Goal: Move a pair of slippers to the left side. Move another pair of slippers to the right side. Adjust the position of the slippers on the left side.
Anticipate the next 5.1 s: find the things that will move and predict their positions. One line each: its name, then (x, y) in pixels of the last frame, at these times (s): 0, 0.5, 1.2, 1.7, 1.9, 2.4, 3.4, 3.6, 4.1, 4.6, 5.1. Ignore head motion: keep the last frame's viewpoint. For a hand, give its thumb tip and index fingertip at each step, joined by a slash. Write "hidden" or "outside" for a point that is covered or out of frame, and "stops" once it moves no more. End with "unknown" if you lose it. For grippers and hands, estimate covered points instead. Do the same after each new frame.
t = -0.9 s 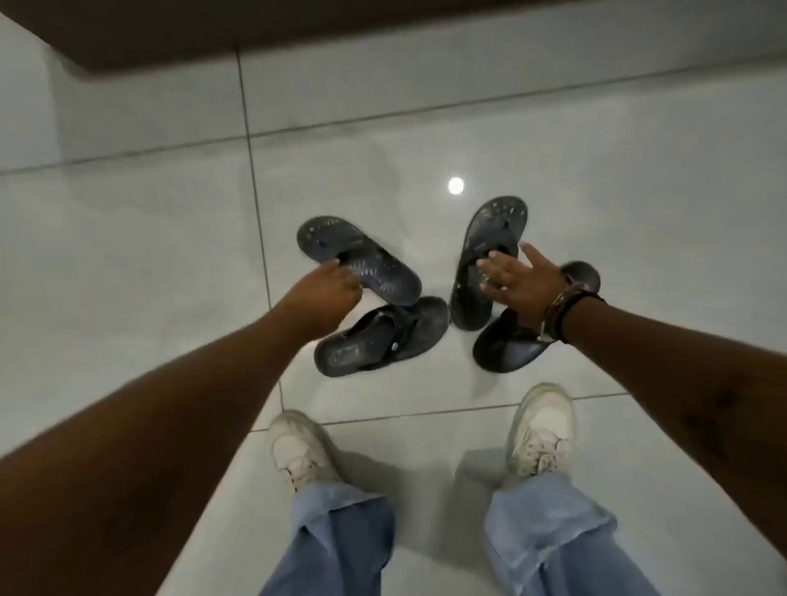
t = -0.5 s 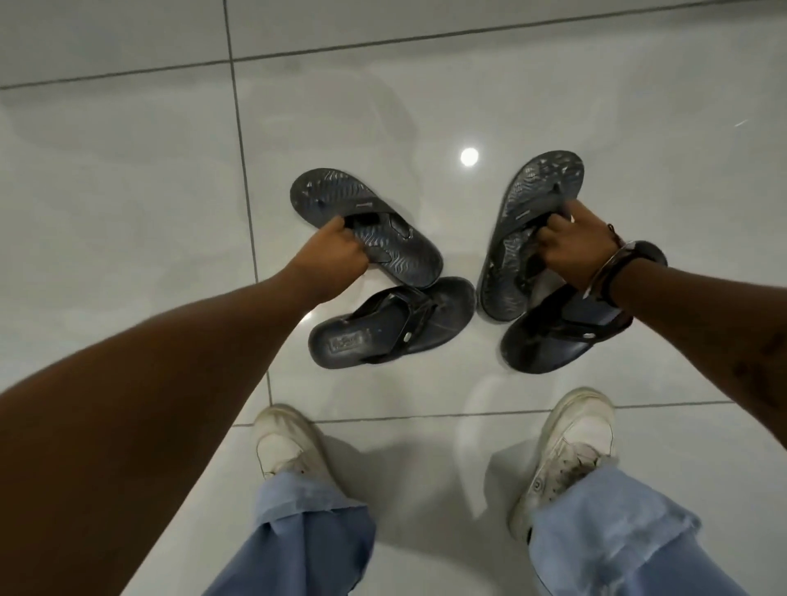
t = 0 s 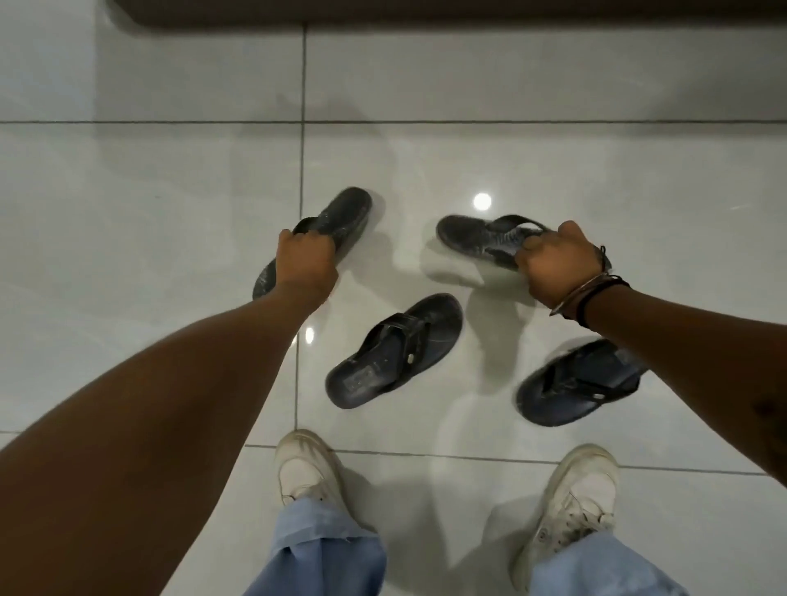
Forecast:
dark patterned flip-flop: (315, 243) (282, 243) (291, 243) (291, 243) (291, 243) (291, 243) (286, 241) (290, 240) (272, 216) (272, 191) (275, 193)
dark patterned flip-flop: (510, 243) (351, 242) (357, 244) (357, 244) (357, 244) (357, 244) (351, 249) (353, 249) (325, 224) (330, 203) (330, 203)
black flip-flop with heel label: (393, 350) (393, 350) (395, 342) (458, 344) (497, 317) (542, 310) (546, 292) stops
black flip-flop with heel label: (583, 381) (583, 381) (583, 381) (623, 357) (632, 315) (637, 306) (609, 290) stops
left hand: (321, 261)/(324, 263) (292, 242)/(290, 237) (396, 311)/(390, 320) (510, 331)/(490, 339) (551, 341)/(547, 346) (581, 343)/(580, 349) (325, 237)/(318, 244) (326, 248)/(324, 248) (298, 204)/(294, 215) (309, 174)/(291, 192) (311, 181)/(291, 193)
right hand: (548, 277)/(538, 275) (331, 228)/(337, 224) (546, 319)/(565, 312) (575, 368)/(582, 364) (629, 351)/(617, 348) (619, 334)/(607, 330) (412, 293)/(425, 242) stops

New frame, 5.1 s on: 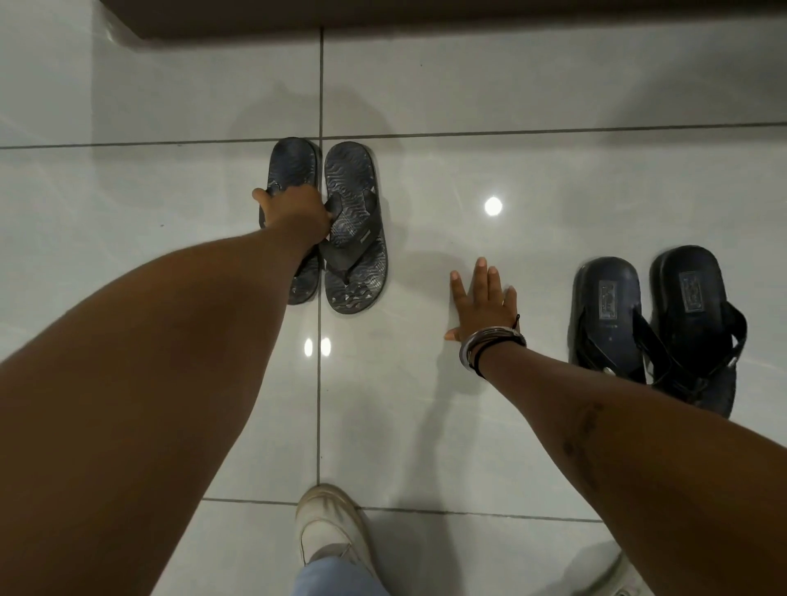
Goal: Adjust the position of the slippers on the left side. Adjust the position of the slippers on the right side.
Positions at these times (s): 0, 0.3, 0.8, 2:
dark patterned flip-flop: (291, 220) (290, 222) (294, 222) (333, 232)
black flip-flop with heel label: (609, 328) (609, 328) (609, 328) (688, 240)
black flip-flop with heel label: (696, 331) (696, 331) (696, 331) outside
left hand: (331, 203)/(309, 218) (331, 202)/(307, 219) (336, 197)/(305, 218) (574, 313)/(531, 279)
right hand: (446, 332)/(456, 268) (444, 333)/(456, 268) (445, 334)/(457, 270) (730, 235)/(749, 244)

